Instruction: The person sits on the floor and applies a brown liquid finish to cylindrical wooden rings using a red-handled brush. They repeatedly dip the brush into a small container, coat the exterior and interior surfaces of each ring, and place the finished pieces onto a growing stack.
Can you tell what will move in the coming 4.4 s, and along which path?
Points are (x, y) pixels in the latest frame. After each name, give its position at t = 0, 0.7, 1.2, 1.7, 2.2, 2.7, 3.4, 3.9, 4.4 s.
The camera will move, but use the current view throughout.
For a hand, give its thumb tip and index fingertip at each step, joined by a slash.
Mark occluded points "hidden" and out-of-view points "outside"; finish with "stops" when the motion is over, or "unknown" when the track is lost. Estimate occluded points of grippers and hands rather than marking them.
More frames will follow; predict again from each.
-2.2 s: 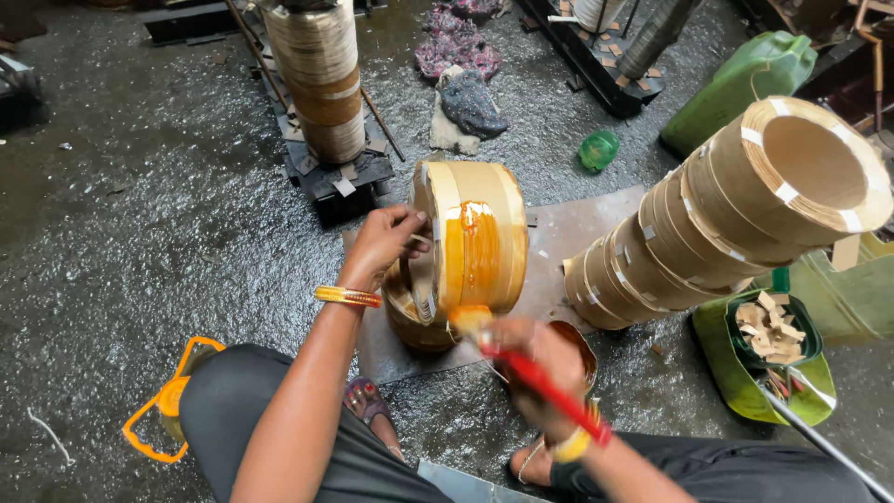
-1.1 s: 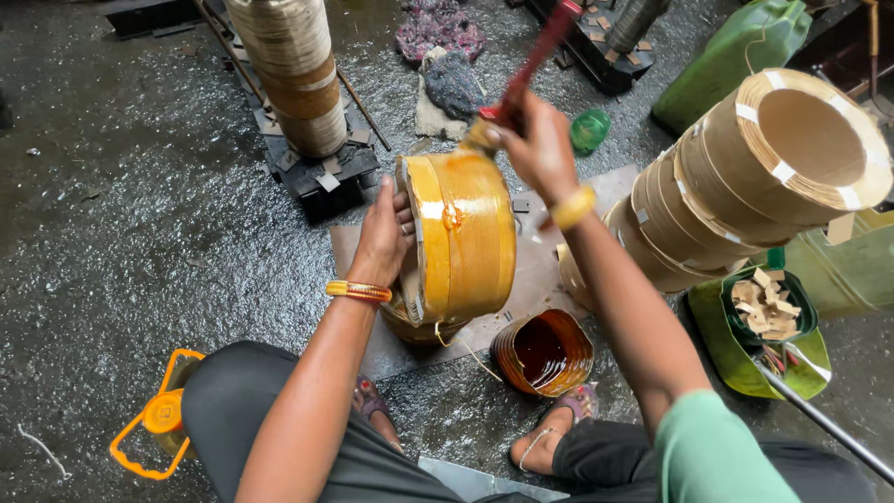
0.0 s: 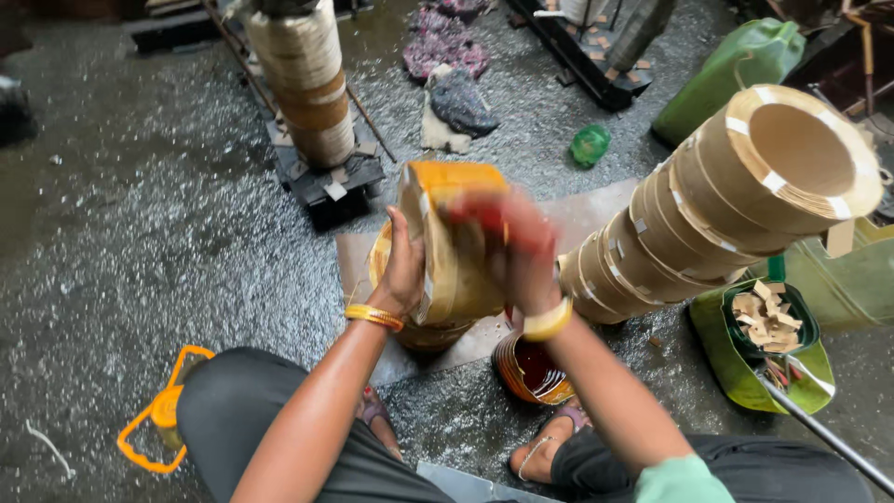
red-handled paintbrush: (489, 212) (522, 103) (592, 340) (571, 360) (527, 263) (481, 216) (511, 192) (542, 322) (578, 353)
tan ring with white tape: (455, 242) (461, 240) (438, 235) (417, 239) (421, 238) (422, 238) (426, 240) (422, 240) (425, 215)
left hand: (389, 211)/(458, 214) (395, 203)/(459, 208) (388, 199)/(415, 196) (331, 202)/(362, 198) (341, 204)/(368, 200) (345, 202)/(371, 197) (346, 205)/(369, 202) (342, 206)/(368, 197) (457, 286)/(438, 234)
right hand: (479, 222)/(471, 207) (503, 142)/(507, 125) (567, 353)/(563, 338) (556, 359)/(563, 356) (513, 276)/(516, 260) (454, 231)/(474, 231) (489, 199)/(496, 188) (507, 318)/(518, 312) (558, 355)/(566, 349)

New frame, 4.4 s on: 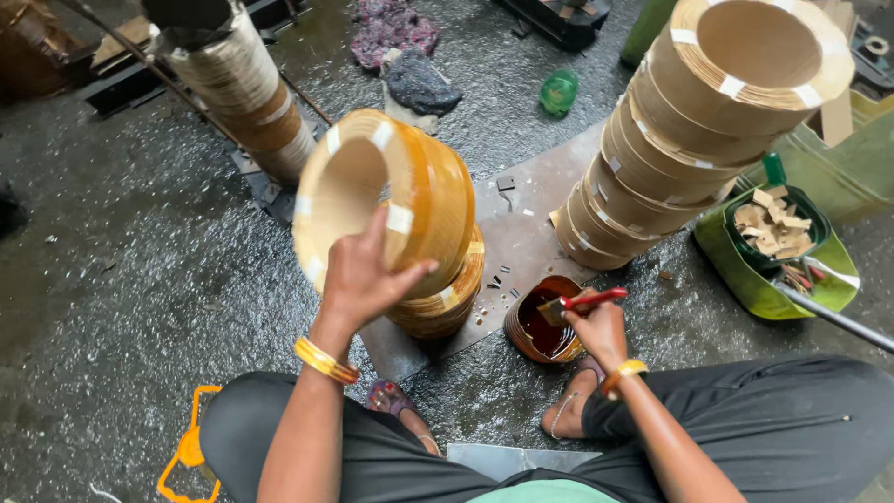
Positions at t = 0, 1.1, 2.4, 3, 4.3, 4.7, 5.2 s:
red-handled paintbrush: (578, 303) (567, 174) (448, 139) (436, 202) (354, 248) (560, 238) (551, 319)
tan ring with white tape: (383, 205) (408, 237) stops
tan ring with white tape: (754, 59) (754, 59) (754, 59) (754, 59) (754, 59) (754, 59) (727, 56)
left hand: (429, 267)/(400, 221) (282, 185)/(278, 179) (278, 185)/(283, 182) (270, 193)/(275, 189) (242, 202)/(247, 195) (355, 177)/(351, 159) (737, 100)/(729, 100)
right hand: (560, 310)/(566, 303) (539, 192)/(544, 166) (435, 166)/(425, 153) (434, 238)/(426, 222) (362, 253)/(348, 251) (555, 269)/(539, 256) (553, 320)/(556, 310)

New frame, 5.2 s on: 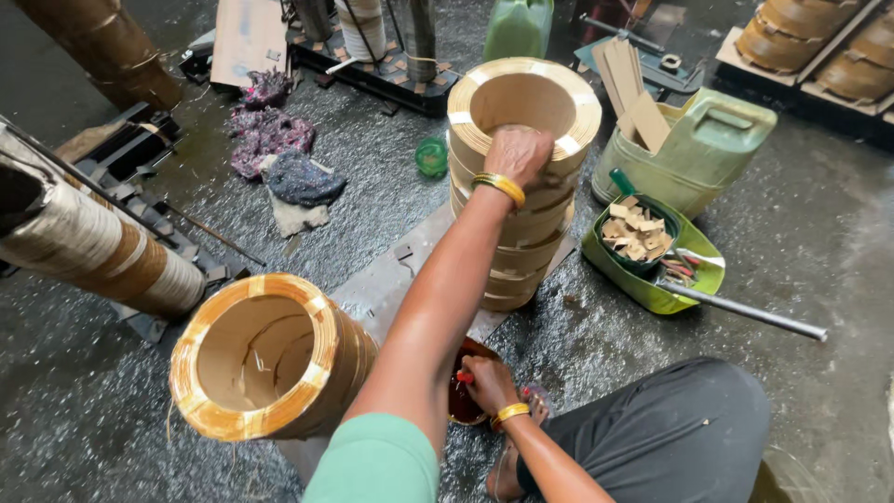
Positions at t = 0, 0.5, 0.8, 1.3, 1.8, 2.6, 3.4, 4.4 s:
red-handled paintbrush: (464, 377) (461, 368) (449, 388) (517, 351) (264, 387) (204, 271) (181, 158) (201, 307)
tan ring with white tape: (522, 115) (398, 232) (187, 327) (230, 311) (254, 295) (254, 297) (261, 302) (241, 313)
left hand: (545, 147)/(539, 148) (377, 193)/(389, 201) (129, 350)/(152, 325) (148, 330)/(201, 314) (65, 362)/(144, 335) (66, 365)/(133, 340) (132, 292)/(217, 267) (103, 328)/(223, 262)
right hand: (466, 378)/(466, 367) (460, 359)/(458, 353) (449, 388)/(442, 376) (508, 344)/(507, 339) (262, 374)/(234, 371) (197, 306)/(170, 299) (187, 169)/(184, 134) (200, 309)/(162, 313)

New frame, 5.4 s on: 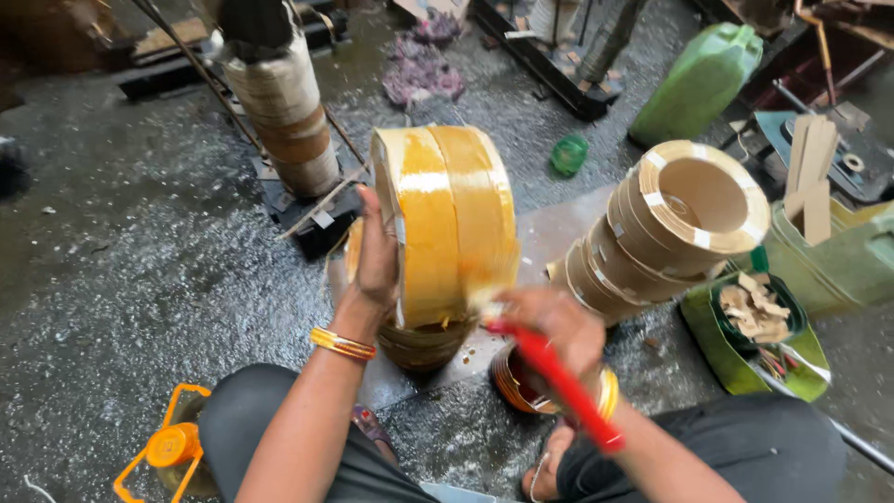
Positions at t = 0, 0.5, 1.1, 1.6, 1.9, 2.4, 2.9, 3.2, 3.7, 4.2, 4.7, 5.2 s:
red-handled paintbrush: (531, 342) (482, 74) (596, 321) (544, 364) (606, 380) (501, 303) (509, 332) (532, 225) (562, 358) (545, 70) (566, 301) (477, 351)
left hand: (361, 187)/(436, 170) (361, 186)/(442, 174) (363, 142)/(452, 137) (367, 194)/(443, 178) (368, 189)/(445, 175) (390, 191)/(424, 185) (381, 201)/(396, 199) (391, 204)/(405, 201) (386, 200)/(402, 197) (362, 132)/(439, 132) (372, 179)/(449, 164) (341, 185)/(425, 177)
right hand: (511, 314)/(507, 302) (478, 96)/(487, 69) (572, 338)/(567, 322) (538, 366)/(544, 359) (602, 368)/(600, 363) (500, 299)/(506, 294) (473, 320)/(461, 299) (476, 235)/(480, 207) (520, 332)/(513, 318) (503, 121)/(510, 93) (536, 297)/(522, 281) (455, 306)/(446, 294)

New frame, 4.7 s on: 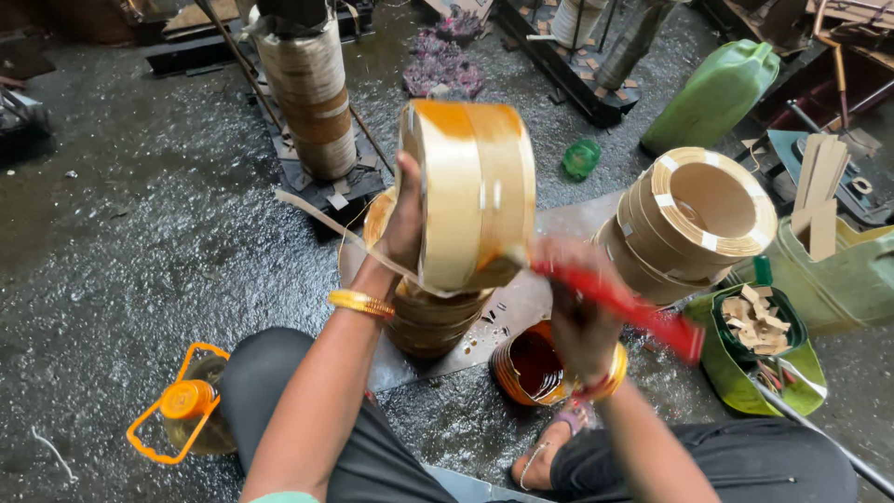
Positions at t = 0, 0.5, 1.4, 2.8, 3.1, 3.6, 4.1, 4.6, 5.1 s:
red-handled paintbrush: (580, 282) (490, 324) (469, 249) (555, 344) (541, 366) (591, 284) (542, 130) (587, 239) (529, 153)
tan ring with white tape: (467, 194) (470, 196) (472, 203) (423, 196) (413, 190) (423, 193) (424, 200) (420, 194) (417, 196)
left hand: (401, 154)/(473, 149) (367, 161)/(448, 160) (380, 148)/(437, 154) (323, 155)/(377, 148) (305, 154)/(356, 148) (318, 156)/(368, 153) (325, 155)/(377, 150) (314, 159)/(361, 155) (311, 163)/(355, 158)
right hand: (550, 278)/(538, 260) (472, 281)/(465, 267) (468, 224)/(457, 208) (551, 350)/(554, 339) (542, 368)/(546, 359) (588, 297)/(584, 276) (516, 131)/(513, 131) (551, 255)/(557, 240) (507, 161)/(520, 147)

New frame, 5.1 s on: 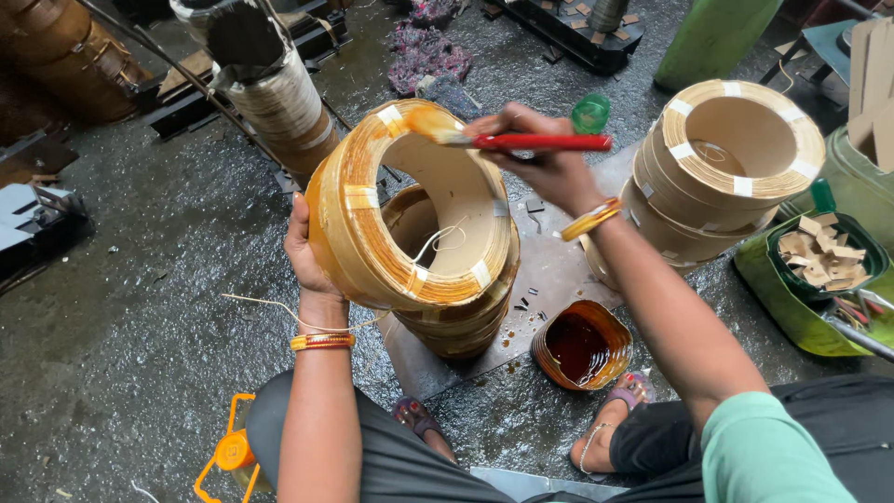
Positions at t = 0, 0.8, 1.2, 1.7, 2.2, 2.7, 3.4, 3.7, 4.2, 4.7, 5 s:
red-handled paintbrush: (503, 141) (540, 318) (624, 268) (569, 346) (657, 296) (554, 80) (350, 104) (381, 240) (414, 196) (507, 185) (539, 128)
tan ring with white tape: (409, 205) (400, 209) (405, 206) (431, 227) stops
left hand: (292, 201)/(334, 185) (282, 204)/(326, 182) (356, 216)/(364, 182) (494, 307)/(481, 252) (241, 199)/(244, 188) (265, 200)/(264, 187) (250, 208)/(252, 196) (256, 208)/(257, 196) (260, 206)/(264, 195) (330, 213)/(324, 196) (477, 315)/(452, 264)
right hand: (481, 155)/(491, 138) (514, 327)/(523, 315) (588, 275)/(599, 270) (571, 348)/(572, 334) (665, 290)/(662, 283) (534, 109)/(548, 91) (346, 153)/(330, 133) (381, 259)/(363, 256) (410, 244)/(409, 215) (510, 231)/(500, 203) (534, 160)/(533, 143)

